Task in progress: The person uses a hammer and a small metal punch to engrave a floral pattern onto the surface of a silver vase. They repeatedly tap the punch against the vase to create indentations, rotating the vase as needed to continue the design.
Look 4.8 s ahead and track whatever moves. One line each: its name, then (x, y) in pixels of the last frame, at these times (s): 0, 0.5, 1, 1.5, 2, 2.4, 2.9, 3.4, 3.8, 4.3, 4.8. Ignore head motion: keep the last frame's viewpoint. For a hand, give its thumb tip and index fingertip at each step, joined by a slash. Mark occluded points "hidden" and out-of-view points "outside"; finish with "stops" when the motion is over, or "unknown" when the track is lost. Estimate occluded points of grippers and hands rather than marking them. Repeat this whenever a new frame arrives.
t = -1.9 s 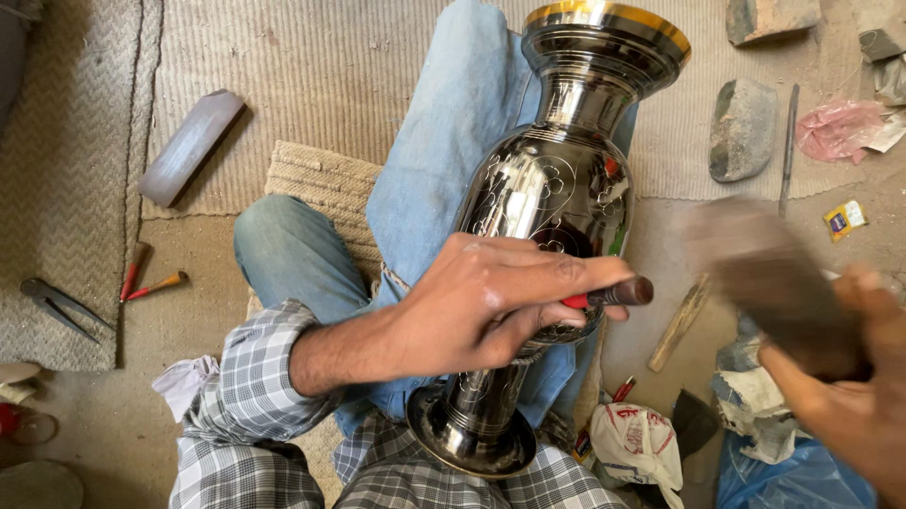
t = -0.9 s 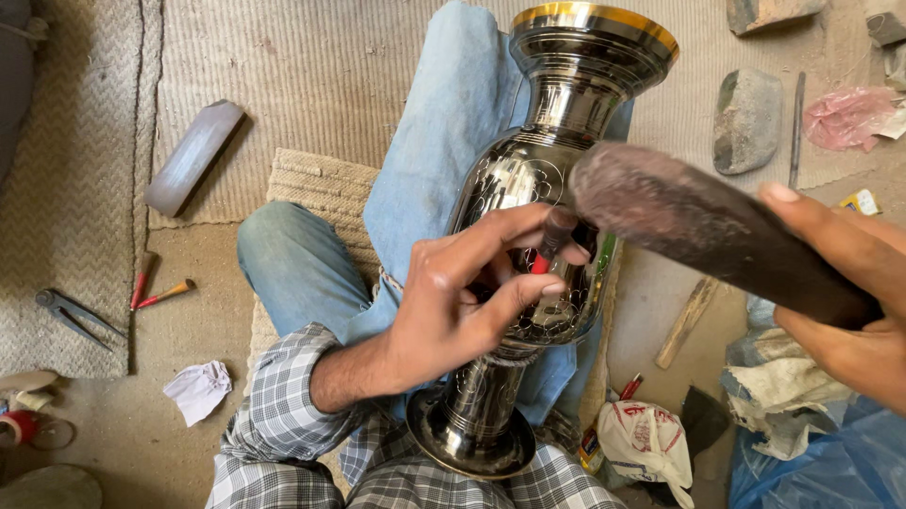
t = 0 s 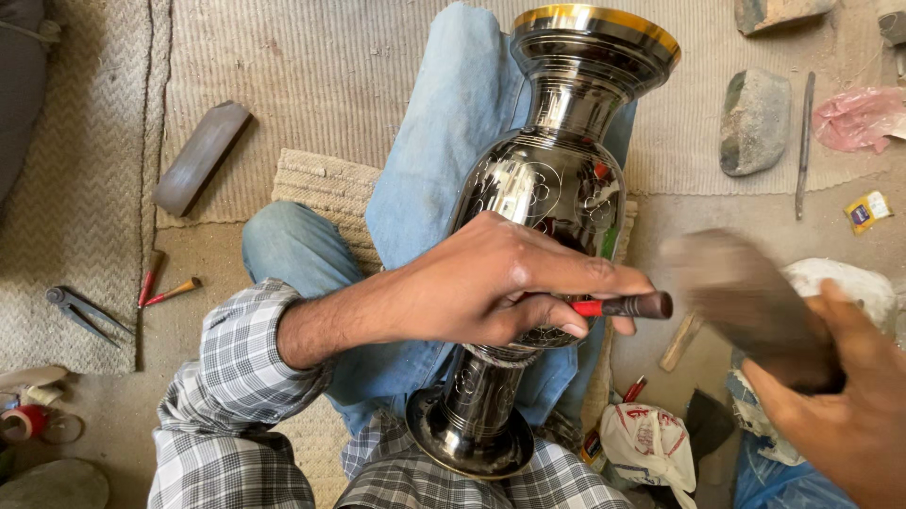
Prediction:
small metal punch with red band: (602, 307) (611, 297) (606, 358) (602, 310) (561, 271) (523, 255) (514, 270) (565, 278) (503, 250) (530, 254) (569, 267)
dark wooden mallet bar: (755, 311) (810, 356) (844, 451) (755, 321) (867, 267) (693, 197) (665, 210) (735, 216) (678, 206) (707, 126) (835, 163)
left hand: (581, 323)/(653, 280) (595, 334)/(671, 286) (570, 368)/(674, 373) (564, 318)/(656, 284) (561, 295)/(579, 231) (538, 283)/(529, 220) (536, 286)/(510, 235) (560, 302)/(584, 234) (527, 271)/(492, 201) (546, 277)/(532, 207) (566, 295)/(593, 217)
right hand: (750, 353)/(782, 301) (725, 372)/(791, 334) (753, 390)/(789, 394) (759, 351)/(814, 321) (783, 288)/(806, 260) (772, 255)/(742, 159) (766, 244)/(708, 165) (773, 278)/(782, 163) (771, 251)/(740, 158) (800, 242)/(739, 148) (787, 299)/(792, 206)

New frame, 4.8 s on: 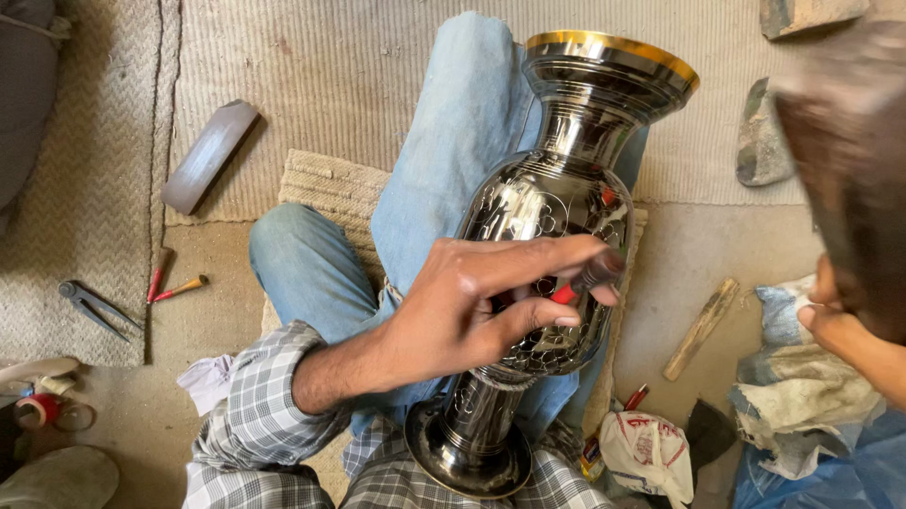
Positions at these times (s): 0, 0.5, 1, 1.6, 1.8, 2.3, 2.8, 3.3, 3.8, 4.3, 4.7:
small metal punch with red band: (573, 290) (604, 321) (614, 366) (611, 335) (592, 305) (559, 279) (515, 260) (529, 258) (554, 266) (612, 299) (618, 351)
dark wooden mallet bar: (856, 184) (854, 333) (854, 447) (860, 388) (868, 335) (711, 251) (678, 169) (701, 114) (816, 113) (812, 300) (879, 415)
left hand: (570, 317)/(600, 241) (585, 343)/(658, 298) (579, 375)/(690, 387) (583, 343)/(667, 320) (582, 320)/(640, 268) (562, 304)/(578, 231) (541, 280)/(513, 218) (549, 284)/(531, 232) (560, 298)/(573, 217) (584, 328)/(659, 283) (588, 367)/(692, 360)
right hand: (798, 321)/(808, 227) (757, 371)/(799, 333) (766, 414)/(792, 421) (761, 373)/(781, 377) (782, 349)/(794, 356) (770, 289)/(770, 229) (771, 217)/(729, 122) (793, 217)/(721, 119) (816, 254)/(793, 166) (774, 355)/(794, 312) (790, 388)/(799, 397)

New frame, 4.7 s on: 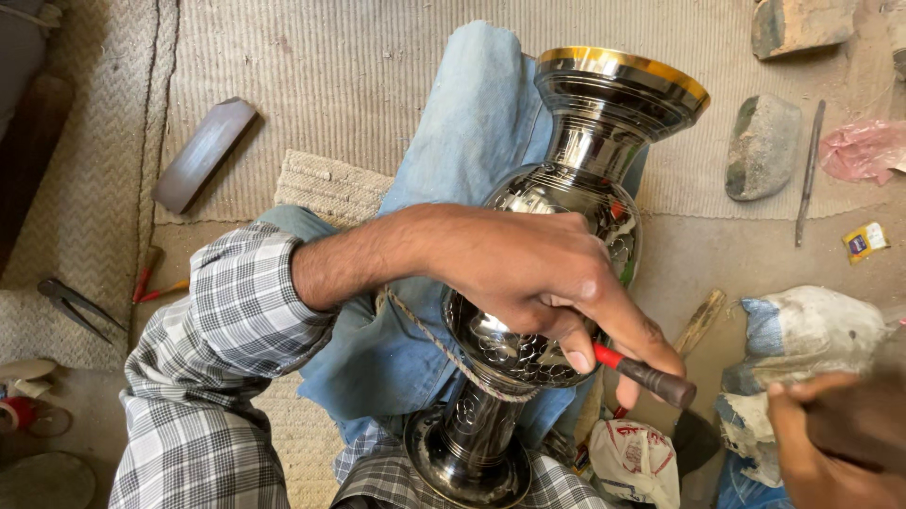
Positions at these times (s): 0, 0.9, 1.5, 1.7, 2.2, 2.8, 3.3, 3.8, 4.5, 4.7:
small metal punch with red band: (620, 363) (604, 313) (550, 272) (548, 274) (441, 272) (592, 363) (609, 391) (610, 386) (610, 412) (607, 414)
dark wooden mallet bar: (861, 427) (828, 308) (845, 122) (694, 221) (745, 401) (748, 445) outside (819, 453) (733, 435) (733, 434)
left hand: (589, 378)/(692, 374) (573, 319)/(646, 279) (552, 298)/(561, 223) (548, 294)/(557, 225) (461, 291)/(448, 245) (580, 360)/(643, 363) (583, 402)/(681, 410) (592, 378)/(669, 388) (589, 410)/(676, 438) (584, 410)/(669, 460)
right hand: (777, 400)/(785, 409) (799, 335)/(816, 339) (776, 259)/(773, 202) (760, 258)/(749, 166) (618, 371)/(767, 342) (647, 413)/(751, 395) (736, 456)/(824, 499) (745, 412)/(779, 419) (734, 417)/(755, 434) (703, 403)/(712, 421)

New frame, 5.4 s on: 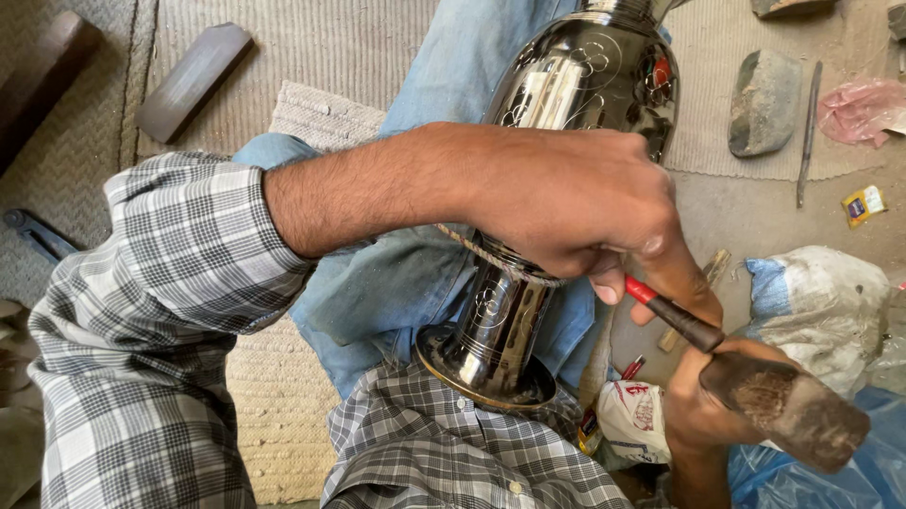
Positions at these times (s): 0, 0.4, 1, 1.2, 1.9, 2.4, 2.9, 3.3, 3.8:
shiny engraved metal vase: (580, 120) (580, 120) (580, 120) (580, 120) (556, 145) (561, 145) (554, 144) (557, 144) (543, 145)
small metal punch with red band: (654, 301) (641, 309) (496, 296) (460, 293) (367, 285) (369, 302) (367, 289) (366, 304) (363, 303)
dark wooden mallet bar: (779, 407) (778, 438) (659, 320) (604, 349) stops
left hand: (624, 314)/(733, 331) (613, 318)/(717, 341) outside outside/(440, 508) (371, 290)/(338, 253) (375, 311)/(349, 267) (378, 300)/(350, 259) (377, 322)/(354, 273) (373, 319)/(350, 270)
right hand: (711, 336)/(741, 345) (759, 361)/(794, 386) (624, 306)/(648, 301) (583, 333)/(600, 318) (460, 411)/(464, 387) (485, 373)/(483, 382) (480, 397)/(479, 387) (484, 383)/(487, 386) (468, 380)/(477, 380)

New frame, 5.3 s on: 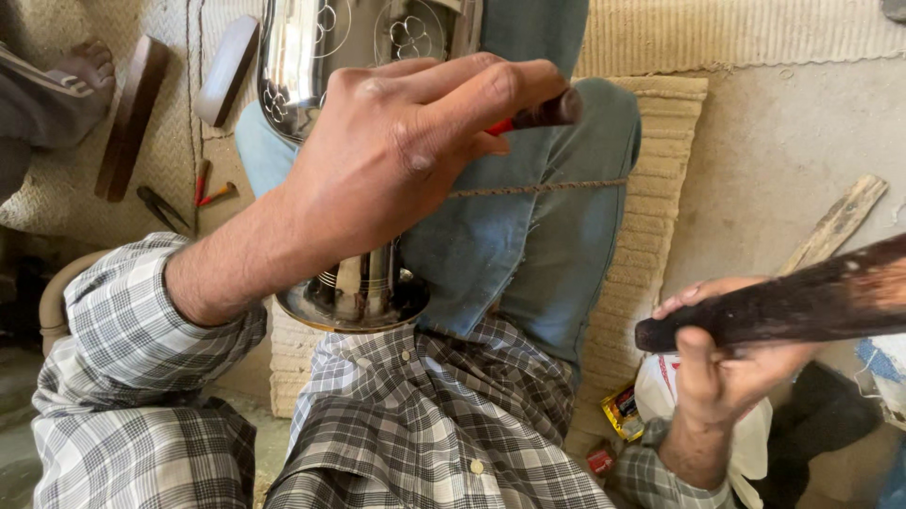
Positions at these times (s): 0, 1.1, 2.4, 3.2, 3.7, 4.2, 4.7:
small metal punch with red band: (512, 122) (495, 121) (370, 47) (498, 125) (510, 149) (475, 134) (457, 144)
dark wooden mallet bar: (786, 305) (744, 158) (758, 239) (766, 238) (793, 337) (741, 168) (882, 139)
left hand: (501, 119)/(536, 86) (478, 125)/(506, 89) (417, 64)/outside (478, 152)/(538, 76) (493, 179)/(570, 104) (473, 151)/(507, 78) (449, 146)/(452, 97)
right hand: (693, 326)/(823, 290) (701, 250)/(800, 213) (624, 273)/(709, 249) (619, 290)/(707, 261) (707, 313)/outside (722, 257)/(834, 183) (753, 250)/(874, 170)

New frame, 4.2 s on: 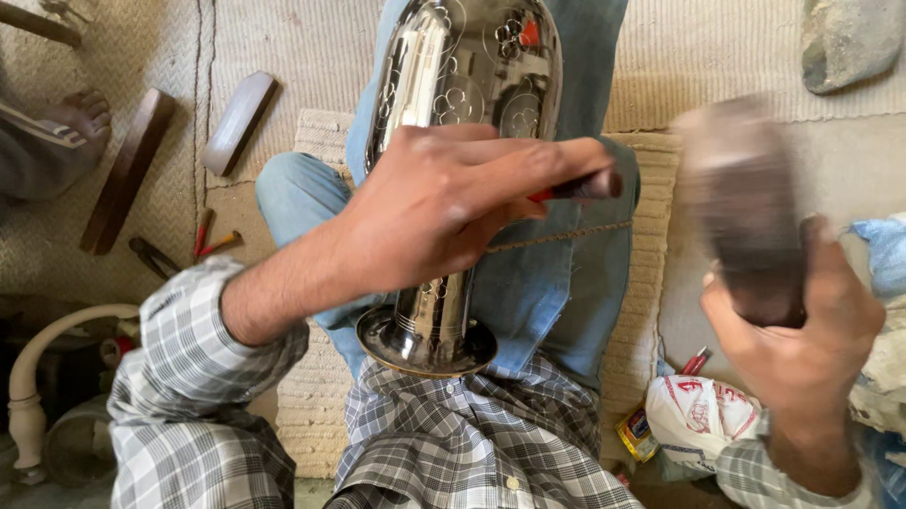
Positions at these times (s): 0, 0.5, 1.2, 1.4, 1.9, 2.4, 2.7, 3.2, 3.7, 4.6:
small metal punch with red band: (552, 191) (529, 199) (561, 227) (581, 246) (490, 168) (481, 184) (515, 183) (543, 204) (586, 234) (563, 256)
dark wooden mallet bar: (743, 212) (863, 193) (741, 254) (813, 296) (705, 249) (822, 152) (668, 189) (703, 220) (669, 265) (669, 309)
left hand: (537, 203)/(599, 150) (510, 199)/(540, 162) (527, 232)/(588, 197) (506, 228)/(602, 217) (490, 188)/(484, 125) (490, 193)/(477, 154) (511, 202)/(528, 152) (527, 220)/(572, 175) (518, 232)/(612, 206) (534, 280)/(627, 266)
right hand: (724, 285)/(816, 223) (754, 278)/(859, 216) (691, 296)/(763, 263) (690, 310)/(763, 288) (681, 289)/(773, 264) (729, 254)/(781, 206) (756, 262)/(757, 177) (692, 280)/(767, 205) (653, 303)/(675, 286) (610, 312)/(664, 304)

